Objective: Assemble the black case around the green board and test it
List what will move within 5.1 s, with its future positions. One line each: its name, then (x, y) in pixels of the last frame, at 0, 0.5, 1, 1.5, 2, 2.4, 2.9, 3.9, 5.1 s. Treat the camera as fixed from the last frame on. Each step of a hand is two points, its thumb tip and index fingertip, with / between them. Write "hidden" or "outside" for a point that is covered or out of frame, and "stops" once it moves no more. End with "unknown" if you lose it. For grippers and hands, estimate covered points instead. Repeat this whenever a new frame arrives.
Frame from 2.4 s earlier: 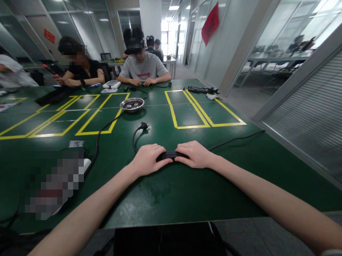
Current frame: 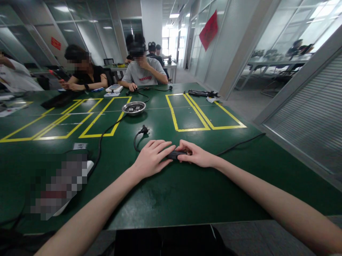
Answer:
green circuit board with black power cord: (173, 155) (224, 114) (221, 125) (227, 123) (228, 123) (227, 123) (229, 125) (176, 160) (166, 168)
black case top half: (173, 154) (224, 113) (216, 124) (220, 122) hidden hidden hidden (167, 153) (165, 149)
black case bottom half: (173, 158) (222, 117) (216, 127) (219, 125) (219, 125) (219, 124) (218, 126) (167, 172) (167, 172)
left hand: (171, 160)/(175, 148) (168, 160)/(172, 154) (166, 160)/(170, 156) (166, 161)/(169, 157) (166, 162)/(169, 158) (166, 162)/(168, 159) (166, 163)/(169, 160) (171, 179)/(174, 155) (161, 170)/(163, 164)
right hand: (176, 158)/(180, 153) (219, 115)/(230, 117) (215, 127)/(219, 125) (222, 124)/(224, 122) (223, 124)/(228, 121) (219, 126)/(224, 123) (222, 128)/(224, 126) (175, 165)/(171, 157) (169, 177)/(165, 167)

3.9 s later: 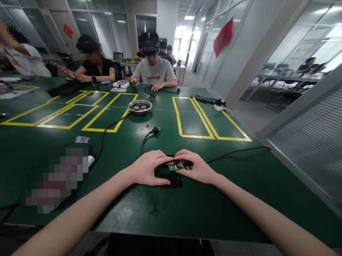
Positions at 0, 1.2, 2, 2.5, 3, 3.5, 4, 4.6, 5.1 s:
green circuit board with black power cord: (177, 166) (167, 173) (167, 172) (168, 167) (168, 167) (168, 167) (166, 165) (167, 172) (167, 178)
left hand: (170, 185)/(176, 160) (162, 174)/(164, 168) (158, 168)/(158, 170) (160, 163)/(160, 164) (159, 166)/(160, 166) (158, 169)/(157, 167) (155, 165)/(154, 165) (151, 168)/(151, 170) (151, 175)/(149, 178)
right hand: (175, 170)/(172, 162) (168, 182)/(166, 171) (167, 176)/(164, 167) (168, 171)/(162, 161) (168, 177)/(162, 160) (172, 174)/(166, 160) (179, 164)/(179, 165) (181, 172)/(184, 175) (181, 177)/(185, 180)

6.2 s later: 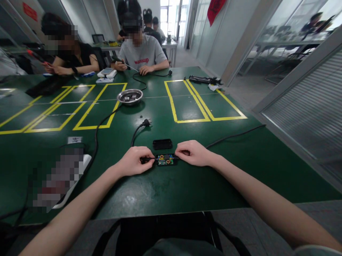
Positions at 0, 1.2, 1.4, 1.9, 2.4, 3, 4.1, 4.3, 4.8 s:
left hand: (152, 161)/(153, 163) (155, 160)/(158, 161) (156, 160)/(156, 165) (154, 157)/(155, 161) (152, 148)/(154, 147) (153, 149)/(154, 149) (153, 147)/(154, 145) stops
right hand: (176, 154)/(179, 159) (175, 152)/(168, 152) (173, 152)/(166, 150) (171, 146)/(167, 145) (173, 147)/(170, 147) (173, 145)/(172, 145) (173, 144)/(173, 145) stops

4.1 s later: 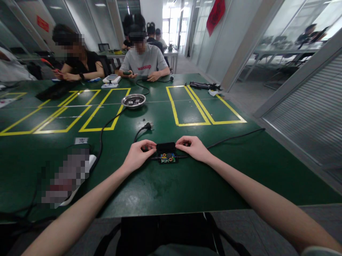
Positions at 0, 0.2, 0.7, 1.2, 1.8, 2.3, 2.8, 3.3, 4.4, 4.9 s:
black case top half: (166, 148) (166, 147) (167, 147) (166, 147) (167, 149) (167, 149) (168, 156) stops
left hand: (156, 149)/(156, 147) (157, 149)/(156, 147) (157, 149)/(156, 148) (157, 150)/(156, 148) (157, 149)/(156, 151) (156, 150)/(156, 153) (156, 156)/(156, 159) (156, 159)/(155, 160) (156, 159)/(156, 159) (159, 159)/(160, 156)
right hand: (175, 146)/(175, 148) (175, 146)/(175, 148) (176, 147)/(176, 148) (176, 148)/(177, 149) (178, 147)/(177, 150) (177, 148)/(178, 150) (179, 154)/(180, 157) (181, 157)/(181, 158) (180, 158)/(181, 158) (175, 155)/(175, 154)

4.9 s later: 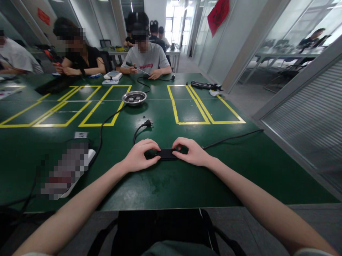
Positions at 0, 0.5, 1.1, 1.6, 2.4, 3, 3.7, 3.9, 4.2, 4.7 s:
green circuit board with black power cord: (167, 155) (167, 155) (166, 153) (166, 153) (166, 153) (165, 154) (164, 155) (165, 154) (182, 131) (223, 119)
black case top half: (167, 153) (167, 154) (165, 152) (166, 151) (164, 151) (165, 153) (164, 153) (165, 153) (182, 129) (223, 118)
black case bottom half: (167, 159) (167, 159) (166, 156) (166, 156) (167, 156) (166, 157) (167, 157) (168, 157) (181, 134) (222, 122)
left hand: (158, 156)/(159, 153) (161, 162)/(159, 156) (161, 158)/(160, 151) (163, 158)/(160, 151) (165, 155)/(163, 151) (166, 160)/(159, 154) (166, 158)/(160, 153) (167, 158)/(162, 154) (164, 155)/(169, 145) (164, 158)/(170, 150)
right hand: (174, 153)/(174, 151) (170, 152)/(176, 153) (166, 158)/(162, 149) (166, 157)/(164, 150) (171, 156)/(166, 149) (170, 158)/(164, 150) (168, 163)/(159, 150) (168, 163)/(158, 153) (180, 136)/(178, 123) (218, 120)/(222, 111)

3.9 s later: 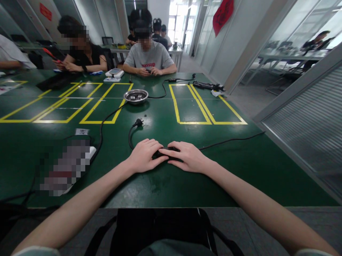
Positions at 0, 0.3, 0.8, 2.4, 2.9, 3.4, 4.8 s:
green circuit board with black power cord: (166, 153) (183, 130) (224, 120) (228, 119) (237, 118) (220, 124) (174, 158)
black case top half: (166, 151) (183, 128) (224, 118) (226, 118) (226, 120) (211, 123) (165, 149)
black case bottom half: (169, 156) (182, 133) (223, 122) (224, 122) (227, 125) (211, 126) (169, 171)
left hand: (168, 157)/(162, 153) (164, 154)/(170, 144) (165, 157)/(170, 149) (161, 156)/(162, 155) (161, 157)/(162, 156) (162, 156)/(163, 156) (166, 166)/(164, 148)
right hand: (168, 162)/(159, 151) (181, 135)/(179, 123) (219, 120)/(223, 112) (223, 121)/(226, 120) (232, 116)/(236, 114) (212, 126)/(215, 123) (170, 164)/(164, 149)

